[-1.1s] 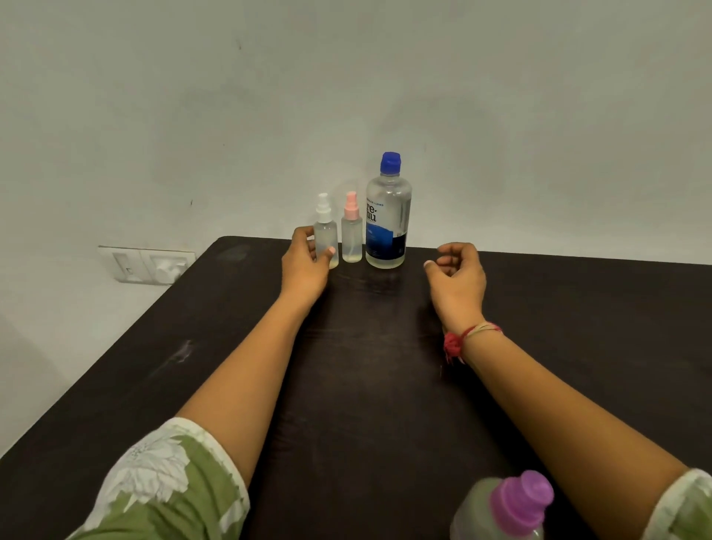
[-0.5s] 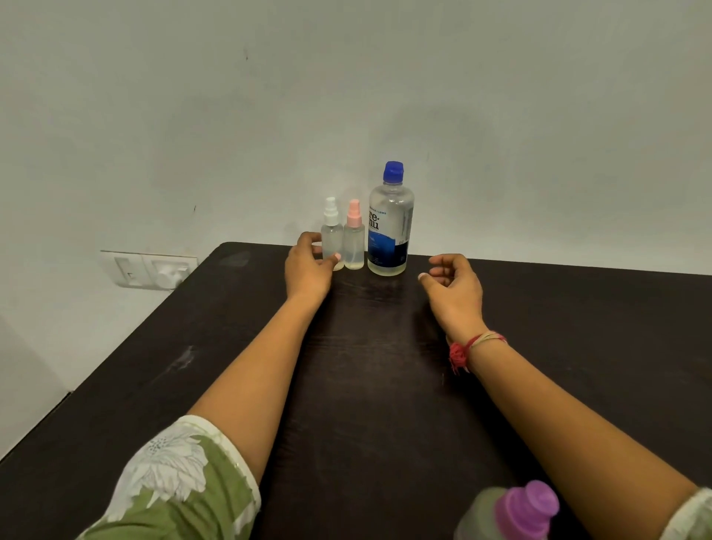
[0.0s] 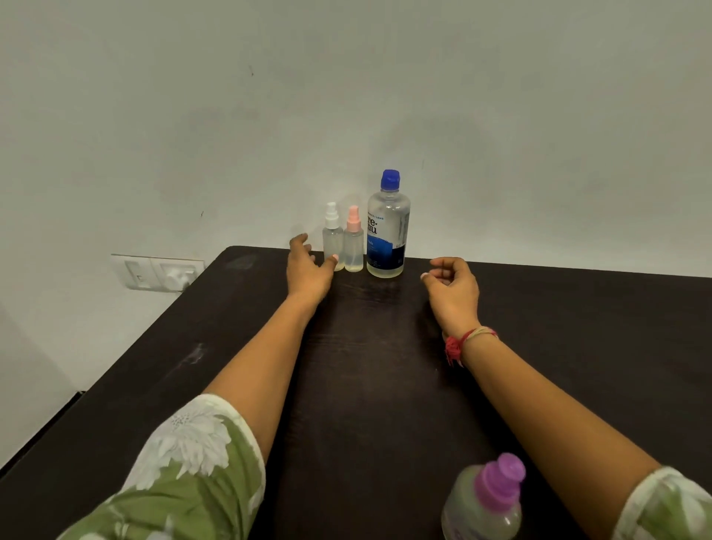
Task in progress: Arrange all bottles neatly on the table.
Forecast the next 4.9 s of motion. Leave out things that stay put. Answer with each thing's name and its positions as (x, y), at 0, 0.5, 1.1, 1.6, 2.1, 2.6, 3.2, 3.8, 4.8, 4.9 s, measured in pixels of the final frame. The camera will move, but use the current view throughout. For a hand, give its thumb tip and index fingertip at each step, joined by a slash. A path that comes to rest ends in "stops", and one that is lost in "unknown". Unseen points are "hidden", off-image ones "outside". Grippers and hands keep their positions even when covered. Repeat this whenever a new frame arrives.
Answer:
small spray bottle with purple cap: (484, 507) (484, 507) (484, 507) (479, 494) (416, 412) (343, 337) (301, 283) (301, 247) (304, 238) (304, 237)
left hand: (334, 256)/(306, 234) (377, 390)/(373, 359) outside/(447, 462) (502, 536)/(452, 476) (437, 445)/(403, 405) (355, 358)/(340, 336) (308, 297)/(294, 286) (306, 262)/(295, 252) (321, 253)/(294, 238) (320, 254)/(296, 238)
right hand: (425, 273)/(431, 262) (460, 346)/(460, 328) (529, 470)/(493, 433) (506, 500)/(482, 453) (448, 464)/(436, 413) (383, 384)/(377, 342) (321, 317)/(323, 285) (304, 289)/(310, 262) (373, 235)/(393, 221) (393, 232)/(423, 219)

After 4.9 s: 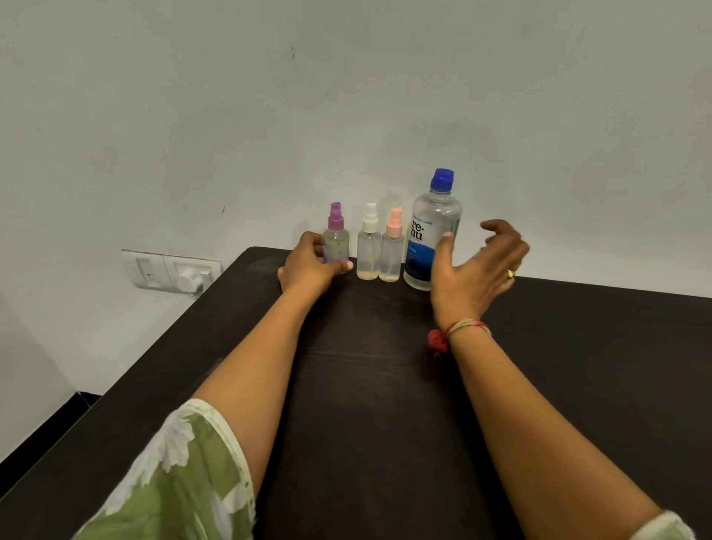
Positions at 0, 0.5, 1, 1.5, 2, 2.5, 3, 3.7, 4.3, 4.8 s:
small spray bottle with purple cap: (336, 241) (345, 242) stops
left hand: (353, 260)/(326, 241) (357, 268)/(339, 242) (360, 266)/(340, 243) (363, 266)/(339, 242) (363, 265)/(340, 242) (364, 265)/(339, 243) (364, 267)/(341, 244) (359, 264)/(341, 243) (369, 265)/(337, 236) (363, 264)/(337, 242)
right hand: (446, 239)/(481, 226) (433, 263)/(472, 226) (418, 267)/(457, 236) (393, 252)/(459, 213) (417, 262)/(470, 223) (423, 249)/(482, 225) (384, 256)/(404, 259) (361, 259)/(369, 247) (399, 234)/(422, 221) (416, 259)/(462, 230)

